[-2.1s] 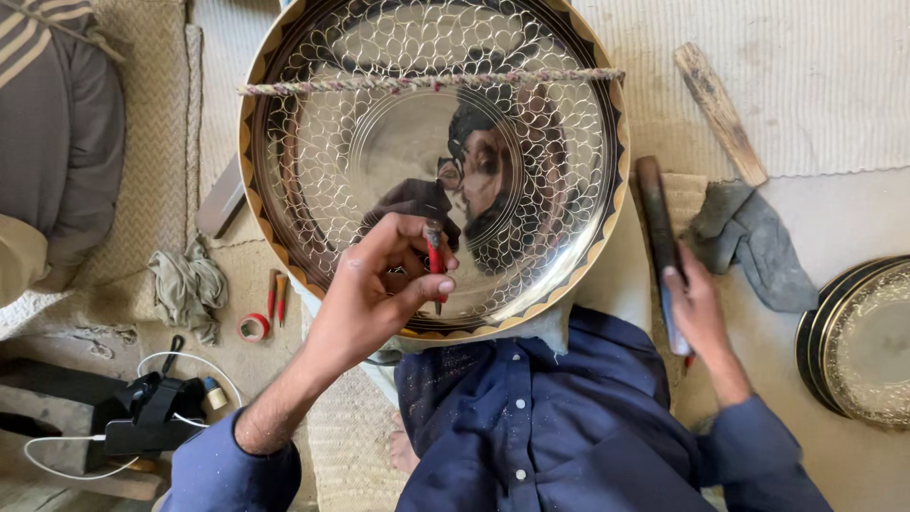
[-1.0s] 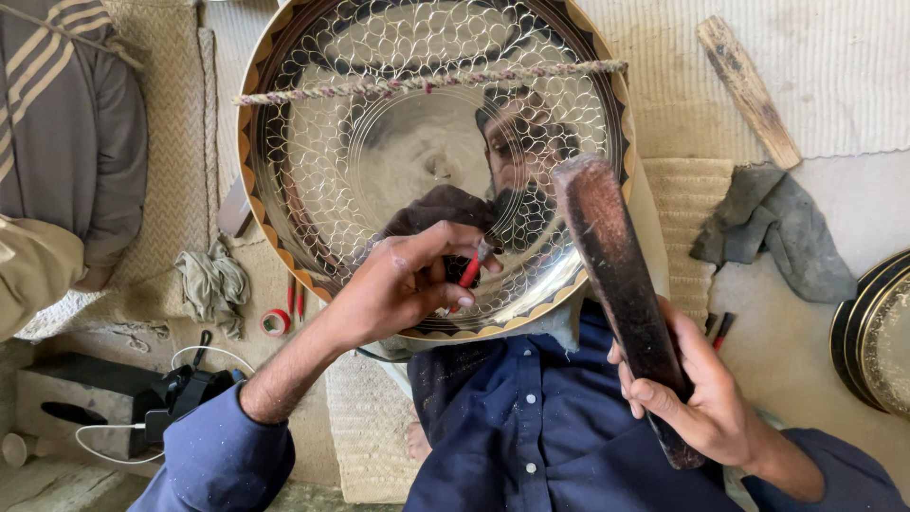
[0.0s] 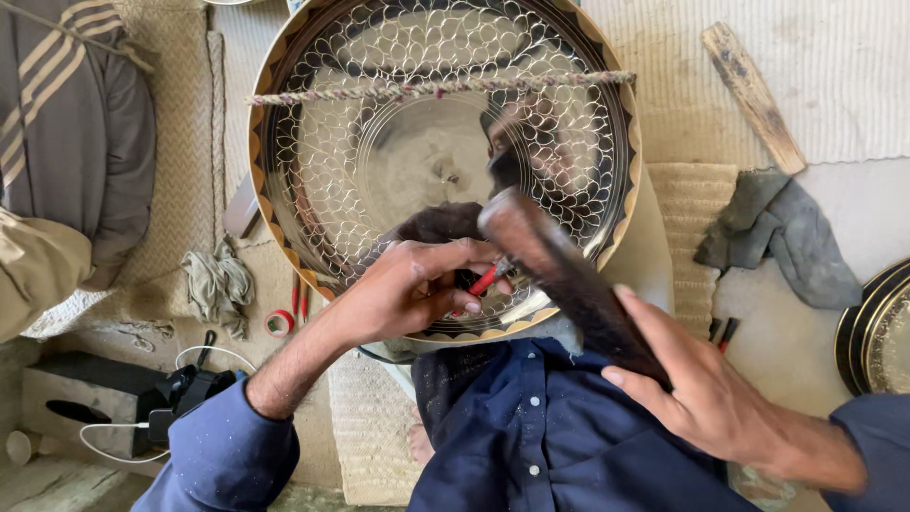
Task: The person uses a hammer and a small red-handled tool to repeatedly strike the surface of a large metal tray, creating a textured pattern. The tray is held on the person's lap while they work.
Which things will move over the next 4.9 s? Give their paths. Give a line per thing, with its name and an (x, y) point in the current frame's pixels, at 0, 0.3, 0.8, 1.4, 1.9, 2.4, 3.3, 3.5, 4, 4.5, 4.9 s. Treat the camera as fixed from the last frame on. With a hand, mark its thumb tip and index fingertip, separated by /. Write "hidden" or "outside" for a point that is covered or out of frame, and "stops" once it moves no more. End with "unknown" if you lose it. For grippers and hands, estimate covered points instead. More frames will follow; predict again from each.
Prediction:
dark wooden mallet bar: (586, 302) (641, 290) (659, 278) (641, 304) (657, 256) (664, 243) (606, 278) (597, 280) (609, 275) (641, 271) (624, 275)
left hand: (476, 306)/(506, 254) (473, 304)/(503, 255) (476, 303)/(507, 252) (479, 302)/(496, 237) (482, 299)/(495, 238) (483, 300)/(499, 242) stops
right hand: (619, 375)/(628, 288) (627, 369)/(646, 292) (613, 384)/(619, 291) (649, 373)/(677, 286) (640, 345)/(665, 243) (649, 341)/(669, 239) (643, 348)/(662, 250) (633, 354)/(640, 254) (634, 346)/(647, 246) (629, 357)/(649, 255) (636, 350)/(650, 251)

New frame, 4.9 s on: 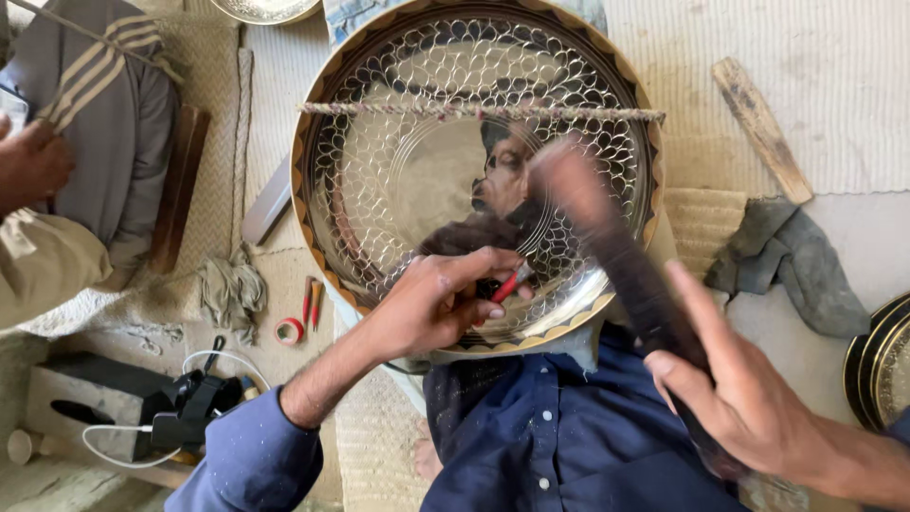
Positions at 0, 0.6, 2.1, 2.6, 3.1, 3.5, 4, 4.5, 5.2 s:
dark wooden mallet bar: (637, 292) (634, 254) (581, 289) (679, 277) (820, 251) (600, 274) (611, 275) (635, 267) (646, 279)
small red-handled chisel: (508, 286) (501, 268) (502, 283) (500, 269) (503, 268) (501, 271) (505, 271) (506, 272) (508, 279)
left hand: (503, 311)/(523, 257) (494, 301)/(506, 249) (493, 303)/(508, 253) (502, 300)/(504, 240) (501, 300)/(503, 241) (502, 300)/(504, 241) (502, 301)/(509, 245) stops
right hand: (646, 365)/(662, 269) (663, 349)/(687, 256) (639, 359)/(646, 262) (656, 326)/(681, 282) (712, 341)/(755, 255) (635, 348)/(626, 248) (646, 341)/(650, 241) (643, 333)/(647, 239) (654, 352)/(652, 254)

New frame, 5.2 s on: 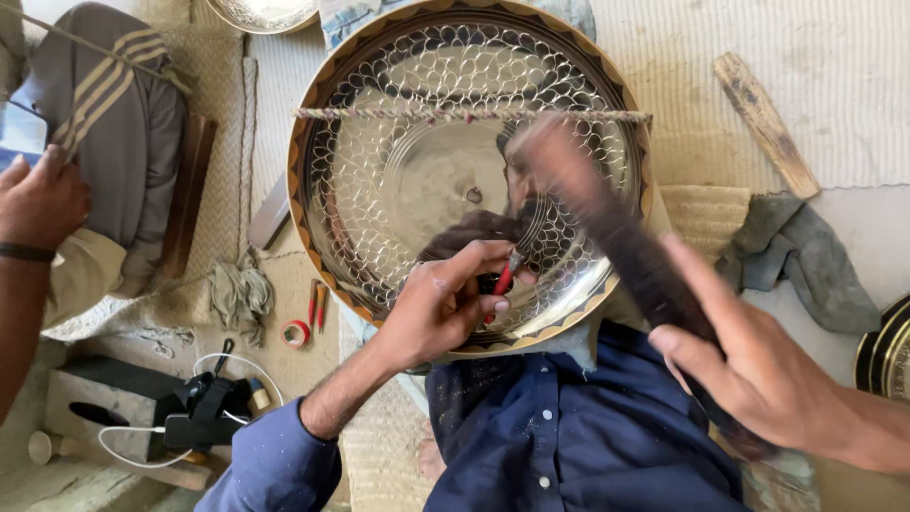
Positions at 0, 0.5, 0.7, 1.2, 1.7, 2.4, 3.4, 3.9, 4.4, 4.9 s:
dark wooden mallet bar: (643, 277) (665, 255) (601, 280) (593, 274) (593, 274) (573, 273) (635, 241) (780, 285) (801, 284) (791, 255)
small red-handled chisel: (505, 279) (502, 276) (498, 273) (499, 267) (500, 271) (500, 281) (447, 251) (452, 255) (457, 258) (462, 262)
left hand: (500, 302)/(510, 245) (497, 301)/(507, 246) (497, 293)/(503, 241) (498, 295)/(500, 243) (499, 295)/(504, 243) (501, 295)/(508, 245) (466, 271)/(451, 220) unknown
right hand: (651, 351)/(649, 252) (650, 343)/(665, 243) (643, 357)/(640, 259) (649, 349)/(645, 250) (641, 339)/(632, 242) (641, 327)/(646, 226) (665, 336)/(682, 244) (671, 303)/(719, 273) (685, 309)/(757, 269) (696, 358)/(753, 281)

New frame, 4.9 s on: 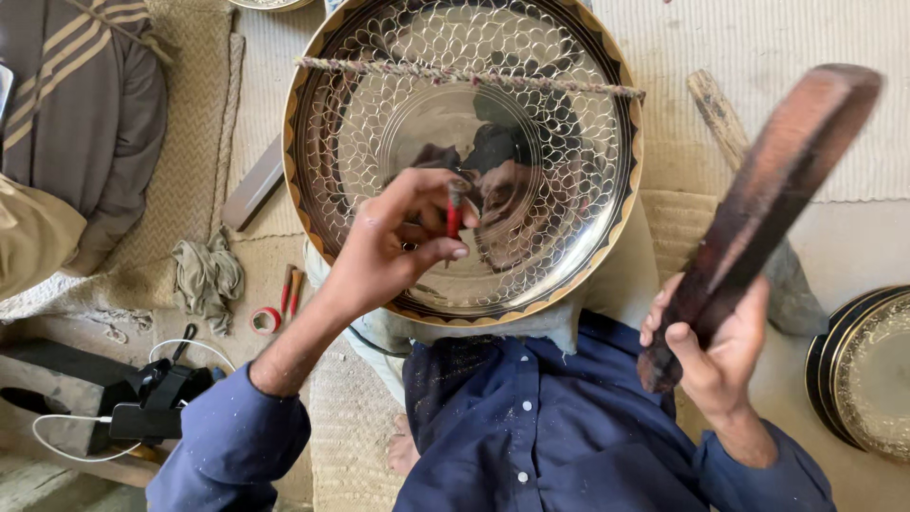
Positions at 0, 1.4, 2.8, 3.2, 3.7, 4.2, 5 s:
dark wooden mallet bar: (761, 220) (688, 210) (664, 199) (645, 217) (615, 231) (705, 254) (755, 242)
small red-handled chisel: (454, 218) (490, 239) (498, 236) (493, 239) (493, 240) (481, 213) (491, 233)
left hand: (459, 245)/(452, 182) (468, 255)/(507, 214) (483, 261)/(511, 218) (477, 256)/(510, 216) (481, 262)/(507, 227) (478, 238)/(496, 191) (476, 246)/(510, 207)
right hand: (674, 321)/(726, 248) (650, 292)/(682, 223) (655, 282)/(671, 207) (655, 285)/(664, 210) (654, 289)/(674, 216) (634, 295)/(682, 256) (651, 294)/(755, 262)

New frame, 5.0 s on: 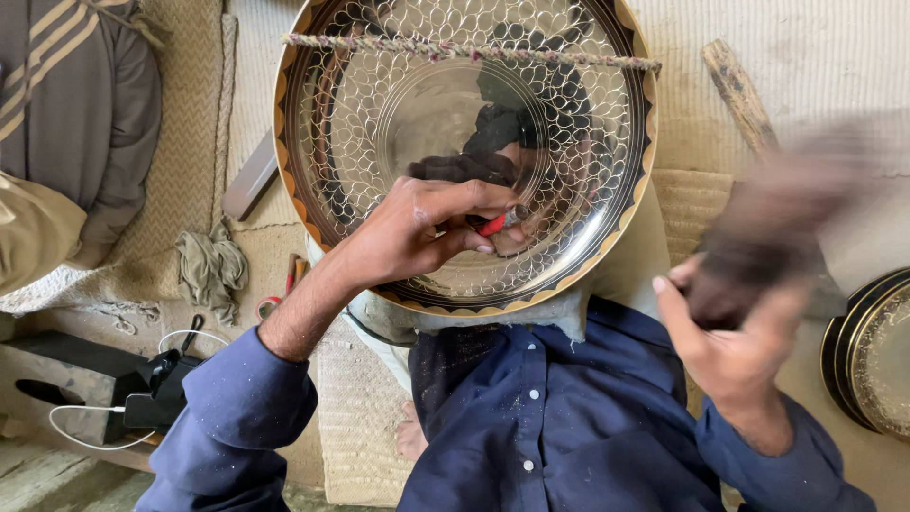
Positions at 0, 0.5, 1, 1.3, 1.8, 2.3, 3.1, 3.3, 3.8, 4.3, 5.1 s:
dark wooden mallet bar: (775, 230) (605, 215) (589, 215) (649, 175) (634, 187) (621, 172) (592, 207) (586, 202) (589, 206) (619, 195) (688, 153)
right hand: (663, 284)/(776, 252) (661, 269)/(680, 201) (657, 267)/(641, 197) (657, 263)/(672, 185) (650, 263)/(677, 181) (653, 256)/(686, 165) (649, 270)/(648, 188) (661, 242)/(677, 173) (660, 259)/(640, 185) (653, 267)/(677, 178) (654, 253)/(721, 145)

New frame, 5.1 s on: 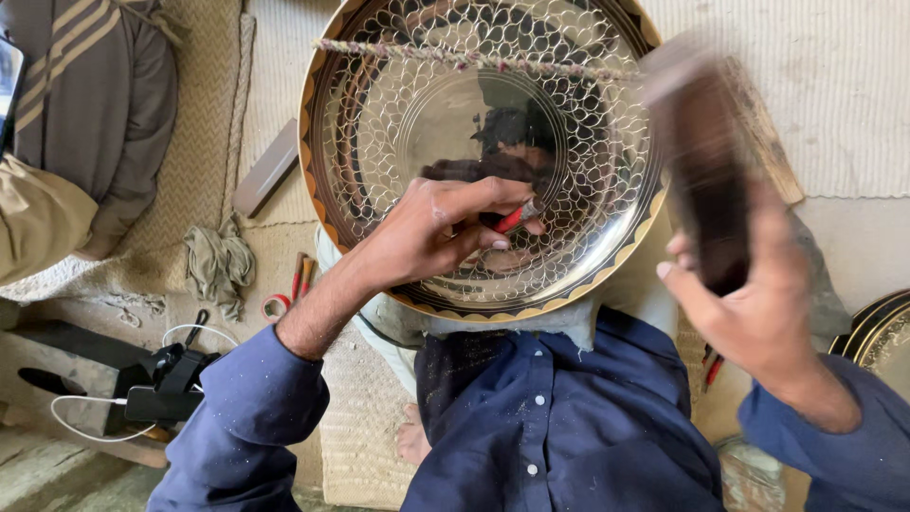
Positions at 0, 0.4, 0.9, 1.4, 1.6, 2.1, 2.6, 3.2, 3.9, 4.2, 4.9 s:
dark wooden mallet bar: (702, 168) (747, 140) (596, 219) (701, 204) (742, 179) (606, 193) (649, 165) (633, 181) (610, 205) (638, 190) (745, 145)
small red-handled chisel: (513, 219) (514, 220) (505, 226) (506, 192) (504, 191) (508, 206) (516, 202) (518, 210) (513, 214) (517, 212) (501, 203)
left hand: (503, 240)/(526, 195) (500, 239)/(526, 193) (493, 239)/(525, 200) (508, 217)/(508, 163) (511, 217)/(511, 165) (511, 225)/(524, 188) (514, 228)/(526, 183) (511, 233)/(526, 188) (506, 231)/(524, 193) (506, 235)/(523, 195) (498, 228)/(509, 179)
right hand: (666, 265)/(736, 162) (665, 260)/(723, 166) (676, 265)/(660, 198) (641, 272)/(695, 232) (665, 255)/(734, 209) (683, 231)/(676, 178) (673, 242)/(679, 158) (679, 245)/(685, 163) (688, 233)/(695, 161) (687, 239)/(673, 171) (697, 228)/(799, 141)

